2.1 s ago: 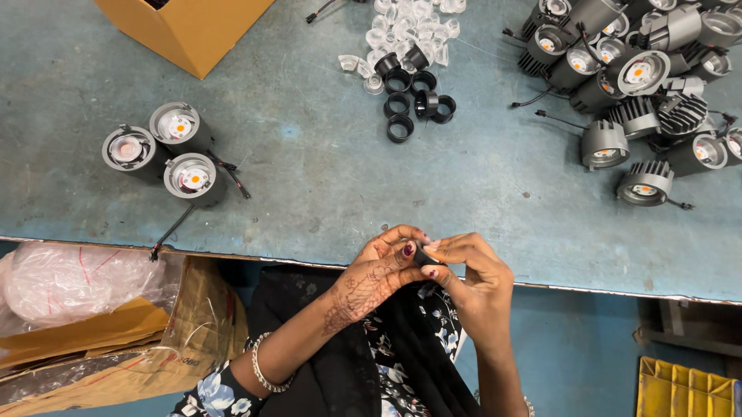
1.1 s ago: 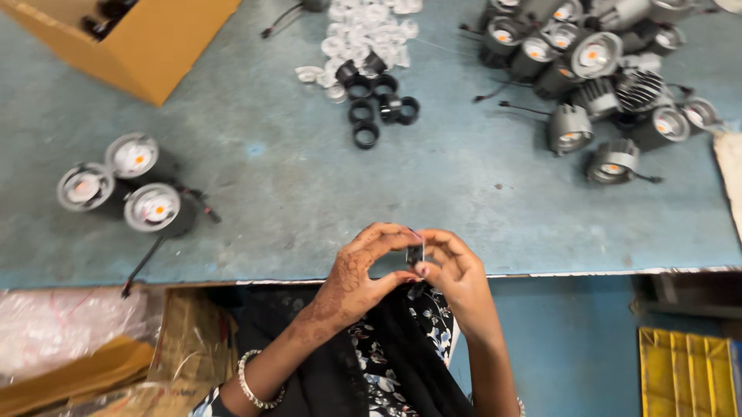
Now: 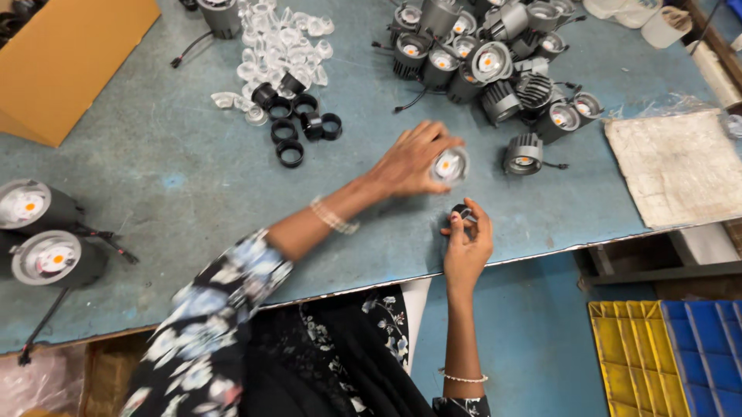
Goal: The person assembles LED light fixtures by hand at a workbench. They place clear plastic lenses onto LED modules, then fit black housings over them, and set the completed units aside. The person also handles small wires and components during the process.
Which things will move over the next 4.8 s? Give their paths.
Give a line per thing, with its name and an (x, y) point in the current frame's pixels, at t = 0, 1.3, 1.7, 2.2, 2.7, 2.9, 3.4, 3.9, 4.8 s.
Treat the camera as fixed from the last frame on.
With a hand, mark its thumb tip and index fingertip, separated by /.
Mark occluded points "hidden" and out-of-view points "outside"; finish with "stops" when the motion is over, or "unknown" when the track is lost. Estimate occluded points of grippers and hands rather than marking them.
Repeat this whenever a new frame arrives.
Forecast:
black plastic lens ring: (463, 214) (363, 255) (323, 258) (321, 259) (323, 257) (321, 257) (326, 257) (316, 261) (334, 255)
clear plastic lens: (467, 215) (359, 256) (326, 257) (321, 259) (323, 257) (321, 257) (327, 257) (316, 261) (334, 255)
grey LED housing with wire: (446, 166) (289, 258) (291, 259) (293, 260) stops
left hand: (444, 191)/(461, 142) (334, 288)/(326, 233) (338, 289)/(329, 235) (337, 286)/(330, 235) (338, 286)/(330, 235) (337, 284)/(330, 234) (337, 289)/(330, 235) (339, 290)/(330, 237) (341, 287)/(329, 231)
right hand: (454, 216)/(466, 202) (372, 263)/(362, 238) (326, 271)/(331, 242) (327, 272)/(315, 247) (329, 269)/(322, 247) (329, 270)/(317, 245) (331, 267)/(326, 245) (331, 275)/(305, 253) (345, 259)/(336, 243)

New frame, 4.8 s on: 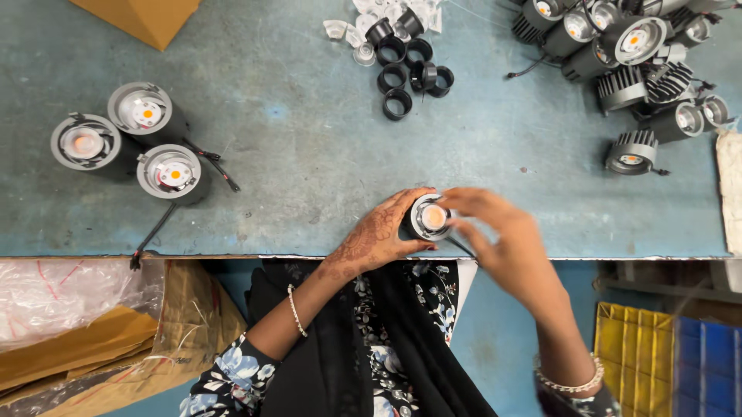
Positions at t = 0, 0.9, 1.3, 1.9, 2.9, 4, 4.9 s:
black plastic lens ring: (432, 217) (435, 199) (431, 177) outside outside outside outside
clear plastic lens: (432, 217) (435, 198) (430, 177) outside outside outside outside
grey LED housing with wire: (427, 218) (430, 198) (427, 177) outside outside outside outside
left hand: (435, 251)/(431, 190) (431, 219)/(435, 165) (434, 201)/(432, 142) outside outside outside outside
right hand: (458, 224)/(452, 206) (538, 181)/(530, 175) (537, 181)/(529, 175) (537, 181)/(530, 175) (536, 179)/(530, 172) (534, 172)/(526, 165) (536, 169)/(528, 163)

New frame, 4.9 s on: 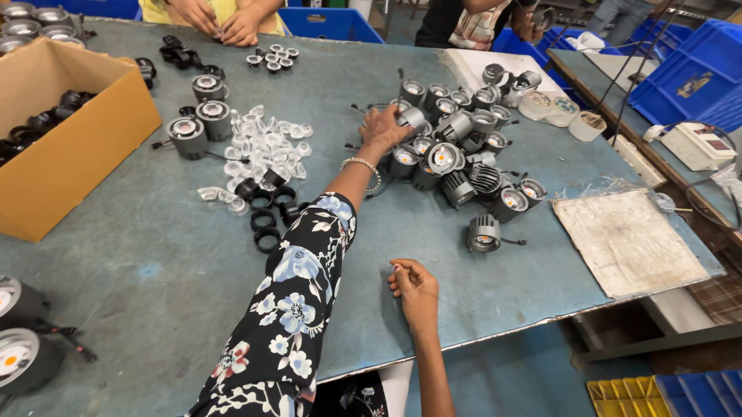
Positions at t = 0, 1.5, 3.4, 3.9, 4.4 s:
grey LED housing with wire: (408, 120) (244, 337) (279, 324) stops
black plastic lens ring: (187, 112) (187, 112) hidden hidden (254, 383)
left hand: (413, 131)/(397, 112) (236, 370)/(205, 304) (187, 102)/(190, 97) (227, 152)/(223, 143) (261, 399)/(275, 350)
right hand: (397, 267)/(392, 263) (233, 236)/(229, 218) unknown

